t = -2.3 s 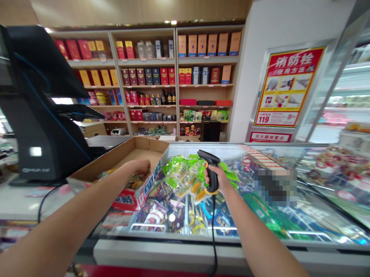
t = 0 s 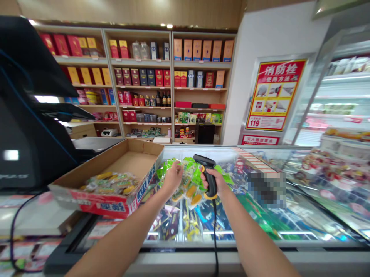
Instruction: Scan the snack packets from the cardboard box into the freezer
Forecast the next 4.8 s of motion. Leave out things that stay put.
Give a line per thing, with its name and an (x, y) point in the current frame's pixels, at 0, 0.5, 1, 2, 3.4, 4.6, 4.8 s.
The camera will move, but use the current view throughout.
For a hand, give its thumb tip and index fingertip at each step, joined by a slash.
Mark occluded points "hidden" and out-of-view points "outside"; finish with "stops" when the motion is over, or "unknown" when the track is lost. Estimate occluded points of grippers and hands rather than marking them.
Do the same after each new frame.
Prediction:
left hand: (184, 172)/(182, 164) (151, 165)/(151, 162) unknown
right hand: (206, 169)/(203, 171) (205, 169)/(202, 171) (204, 169)/(201, 171) (200, 173)/(197, 174) stops

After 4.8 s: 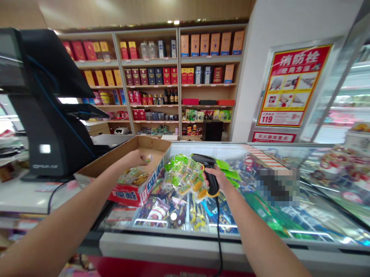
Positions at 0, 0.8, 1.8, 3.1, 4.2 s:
right hand: (205, 169)/(202, 169) (199, 174)/(197, 175) (200, 174)/(197, 175) (201, 172)/(199, 172) (198, 175)/(196, 175)

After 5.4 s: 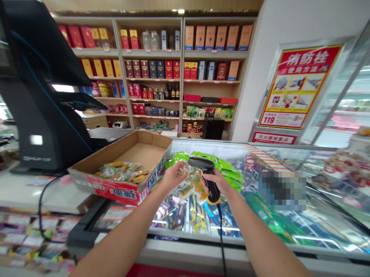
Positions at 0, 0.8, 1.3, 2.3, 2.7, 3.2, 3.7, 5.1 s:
small clear snack packet: hidden hidden hidden (179, 155) (176, 159) (178, 162) (181, 162) hidden
left hand: (188, 175)/(186, 166) (138, 170)/(145, 168) (141, 176)/(142, 174) (182, 157)/(181, 155) (180, 160)/(179, 158) (181, 160)/(179, 161) (183, 163)/(180, 161) (140, 172)/(142, 166)
right hand: (203, 175)/(200, 175) (203, 174)/(201, 175) (202, 174)/(200, 175) (203, 175)/(200, 174) (200, 179)/(199, 180) (200, 181)/(201, 183) (203, 175)/(201, 175) (207, 169)/(204, 169)

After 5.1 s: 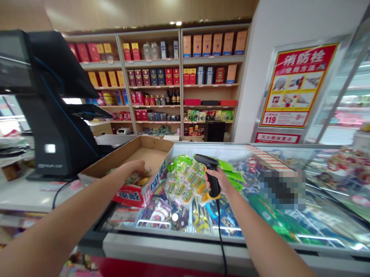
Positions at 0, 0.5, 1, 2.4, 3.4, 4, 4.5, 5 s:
black and yellow barcode scanner: (212, 173) (211, 172) (207, 178) (213, 170) (212, 170) (212, 173) (208, 177) (207, 179)
small clear snack packet: (146, 171) (178, 154) (180, 165) (178, 171) hidden hidden hidden hidden
small clear snack packet: hidden hidden hidden hidden (147, 162) (182, 159) (180, 163) (180, 164)
left hand: (144, 176)/(145, 170) (179, 155)/(177, 154) (188, 171)/(186, 160) (180, 170)/(179, 162) (150, 162)/(147, 160) (181, 154)/(181, 156) (181, 158)/(179, 161) (182, 159)/(178, 164)
right hand: (206, 170)/(204, 170) (207, 170)/(204, 170) (201, 177)/(200, 178) (210, 166)/(207, 168) (208, 167)/(206, 168) (206, 170)/(204, 170) (201, 177)/(200, 177) (200, 180)/(202, 183)

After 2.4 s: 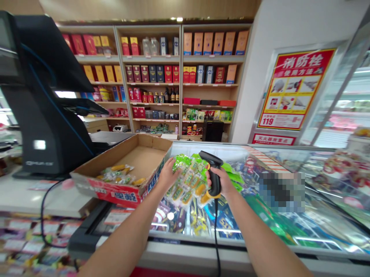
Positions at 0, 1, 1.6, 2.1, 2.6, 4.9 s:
black and yellow barcode scanner: (213, 171) (212, 171) (212, 174) (208, 178) (207, 180) (210, 174)
small clear snack packet: hidden (145, 161) (181, 159) (179, 163) (180, 164) hidden
left hand: (179, 170)/(178, 162) (148, 162)/(145, 159) (180, 154)/(181, 156) (181, 158)/(178, 161) (181, 159)/(177, 164) (123, 138)/(127, 140)
right hand: (210, 167)/(207, 168) (208, 168)/(205, 168) (206, 171)/(204, 171) (201, 178)/(199, 177) (200, 181)/(202, 184) (204, 174)/(203, 175)

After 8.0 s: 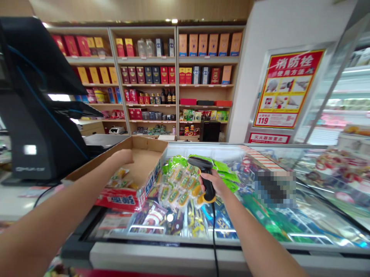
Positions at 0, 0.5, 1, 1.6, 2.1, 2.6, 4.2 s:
small clear snack packet: hidden hidden (140, 142) (174, 162) (177, 165) (176, 166) hidden

